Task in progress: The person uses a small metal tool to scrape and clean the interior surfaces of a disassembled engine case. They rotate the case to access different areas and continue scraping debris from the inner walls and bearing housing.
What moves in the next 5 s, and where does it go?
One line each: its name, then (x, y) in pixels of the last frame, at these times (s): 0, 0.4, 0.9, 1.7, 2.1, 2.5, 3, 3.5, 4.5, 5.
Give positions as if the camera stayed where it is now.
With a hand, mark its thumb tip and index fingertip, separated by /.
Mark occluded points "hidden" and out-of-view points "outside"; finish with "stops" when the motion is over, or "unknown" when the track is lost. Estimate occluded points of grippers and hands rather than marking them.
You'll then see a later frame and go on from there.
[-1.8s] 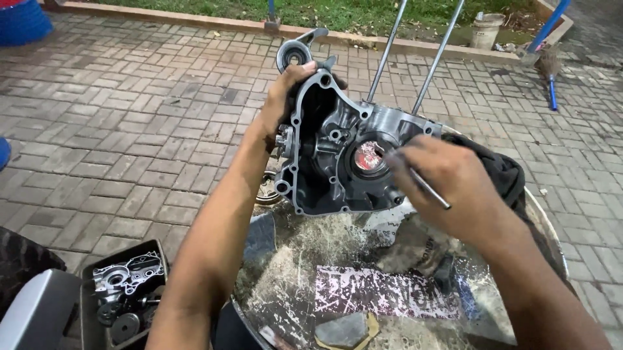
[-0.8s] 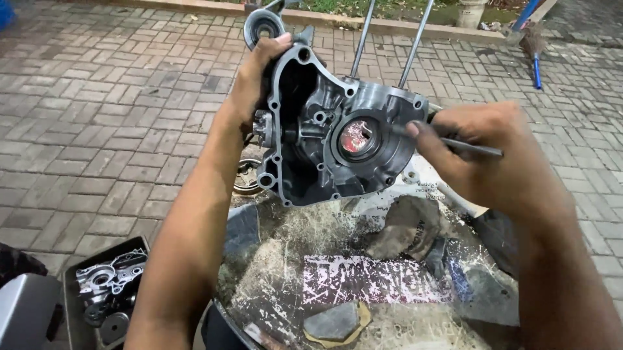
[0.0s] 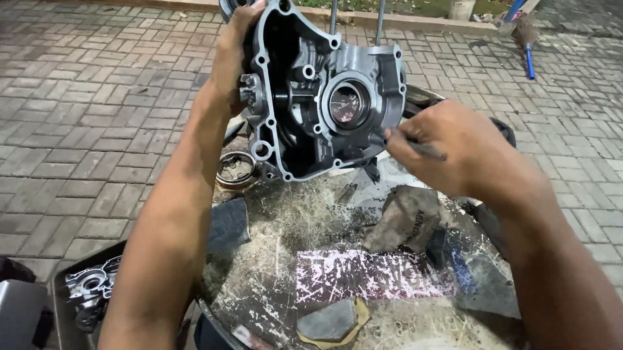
thin metal scraping tool: (414, 147) (426, 118) (424, 121) (411, 151) (405, 150) (414, 150) (427, 131) (417, 136) (404, 155) (404, 166)
left hand: (243, 7)/(269, 1) (243, 11)/(279, 15) (241, 10)/(283, 13) (246, 12)/(264, 2) (246, 10)/(267, 2) (239, 10)/(266, 2) (253, 11)/(268, 5) stops
right hand: (385, 130)/(414, 169) (393, 111)/(431, 148) (392, 111)/(431, 149) (385, 141)/(417, 177) (378, 146)/(405, 178) (387, 142)/(421, 174) (394, 122)/(431, 160) (390, 128)/(425, 164) (378, 149)/(413, 184) (364, 162)/(402, 196)

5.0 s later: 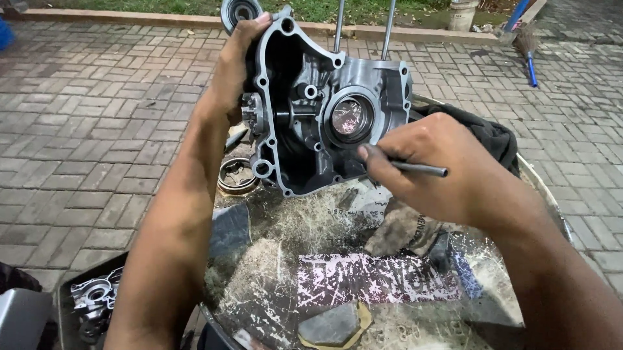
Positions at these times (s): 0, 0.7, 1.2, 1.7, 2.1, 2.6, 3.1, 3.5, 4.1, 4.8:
grey metal engine case half: (324, 110) (325, 111) (326, 116) (326, 121) (324, 120) (325, 118) (324, 120) (327, 116) (326, 117) (326, 124)
thin metal scraping tool: (401, 164) (387, 167) (438, 148) (396, 176) (417, 142) (402, 143) (399, 160) (428, 133) (448, 97) (475, 101)
left hand: (238, 21)/(271, 16) (239, 20)/(273, 17) (243, 18)/(274, 18) (253, 22)/(291, 18) (244, 21)/(268, 21) (243, 20)/(272, 19) (243, 21)/(273, 19) (246, 18)/(270, 17) (239, 22)/(271, 20) (261, 25)/(300, 43)
right hand: (361, 161)/(400, 193) (355, 165)/(396, 198) (392, 143)/(425, 183) (370, 171)/(405, 201) (371, 148)/(404, 179) (369, 153)/(404, 180) (365, 161)/(419, 177) (380, 136)/(421, 166) (451, 63)/(430, 105) (482, 61)/(459, 97)

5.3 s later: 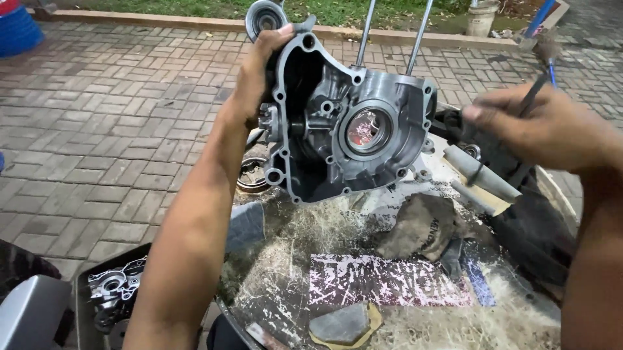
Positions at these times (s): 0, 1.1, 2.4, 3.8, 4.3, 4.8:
thin metal scraping tool: (510, 126) (415, 164) (388, 179) hidden hidden hidden
dirty brown rag: (419, 227) (332, 166) (308, 180) (312, 171) (305, 178) (310, 178)
left hand: (271, 29)/(313, 24) (274, 28)/(297, 23) (276, 26)/(314, 39) (265, 24)/(303, 26) (267, 30)/(304, 26) (269, 27)/(305, 34)
right hand: (463, 121)/(457, 127) (370, 145)/(352, 135) (336, 188)/(344, 180) (324, 186)/(323, 170) (326, 188)/(310, 164) (335, 195)/(336, 197)

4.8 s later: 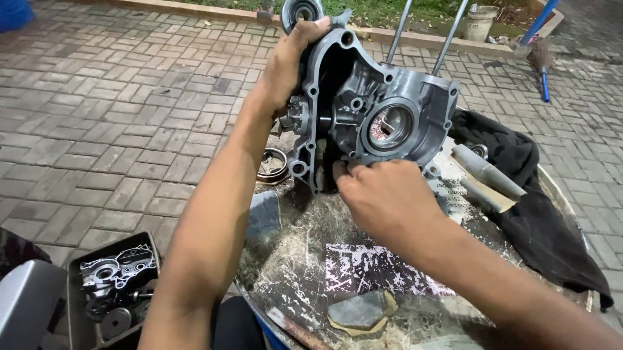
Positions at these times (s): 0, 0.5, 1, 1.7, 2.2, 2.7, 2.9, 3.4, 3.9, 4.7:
grey metal engine case half: (370, 115) (370, 114) (367, 111) (368, 115) (371, 117) (367, 111) (366, 113) (371, 105) (341, 100) (380, 108)
thin metal scraping tool: hidden hidden hidden hidden hidden (471, 212) (506, 188) (481, 183) (487, 171) (499, 149)
dirty brown rag: (327, 170) (327, 164) (322, 154) (316, 166) (343, 169) (439, 177) (455, 170) (476, 171) (506, 155) (512, 141)
left hand: (308, 17)/(333, 27) (302, 17)/(328, 16) (302, 16)/(332, 46) (312, 17)/(341, 36) (308, 15)/(350, 37) (308, 14)/(334, 29) (306, 15)/(332, 30) (322, 5)/(333, 29) (278, 34)/(284, 30) (328, 8)/(357, 38)
right hand: (354, 187)/(353, 190) (365, 185)/(362, 195) (335, 185)/(327, 158) (356, 173)/(349, 185) (382, 211)/(367, 191) (475, 223)/(436, 215) (516, 195)/(498, 195) (488, 184)/(480, 178) (462, 171)/(444, 165) (447, 158)/(447, 155)

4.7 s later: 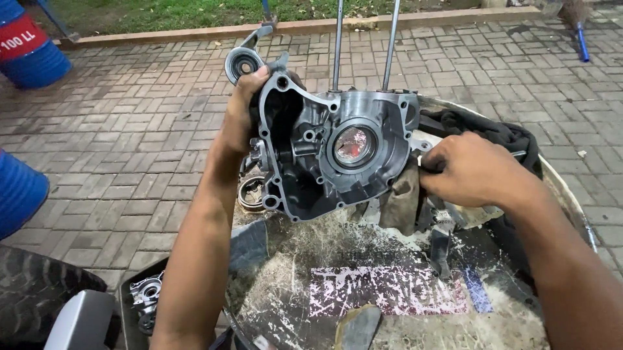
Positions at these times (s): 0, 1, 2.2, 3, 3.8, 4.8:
grey metal engine case half: (331, 144) (324, 137) (324, 132) (323, 132) (327, 140) (329, 142)
thin metal scraping tool: (467, 162) hidden (367, 232) (332, 233) (412, 160) hidden
dirty brown rag: (401, 199) (386, 216) stops
left hand: (260, 68)/(299, 82) (249, 65)/(281, 74) (246, 65)/(277, 61) (241, 60)/(271, 87) (257, 62)/(268, 86) (248, 67)/(285, 64)
right hand: (414, 177)/(420, 171) (455, 171)/(452, 135) (351, 206)/(352, 153) (331, 247)/(330, 253) (396, 162)/(379, 127) (386, 171)/(359, 145)

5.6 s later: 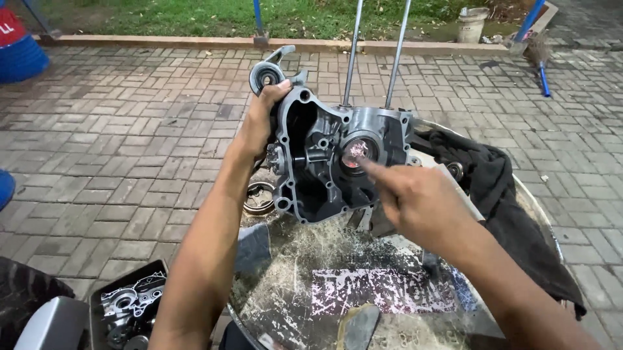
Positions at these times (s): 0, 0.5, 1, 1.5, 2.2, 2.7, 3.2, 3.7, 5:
grey metal engine case half: (339, 154) (339, 152) (341, 155) (340, 165) (333, 148) (341, 157) (344, 162) (345, 172) (346, 173)
thin metal scraping tool: hidden hidden hidden hidden (389, 215) (402, 191) (405, 208) (393, 205) (360, 254)
left hand: (279, 77)/(313, 95) (304, 83)/(307, 71) (302, 87)/(310, 76) (288, 90)/(295, 106) (274, 91)/(290, 72) (283, 94)/(298, 79) (289, 102)/(296, 97) (379, 149)/(337, 128) (386, 155)/(348, 123)
right hand: (394, 187)/(363, 158) (387, 178)/(365, 158) (389, 175)/(374, 163) (390, 185)/(377, 154) (374, 218)/(366, 189) (382, 195)/(383, 185) (378, 191)/(368, 177) (366, 204)/(373, 209) (330, 231)/(363, 170)

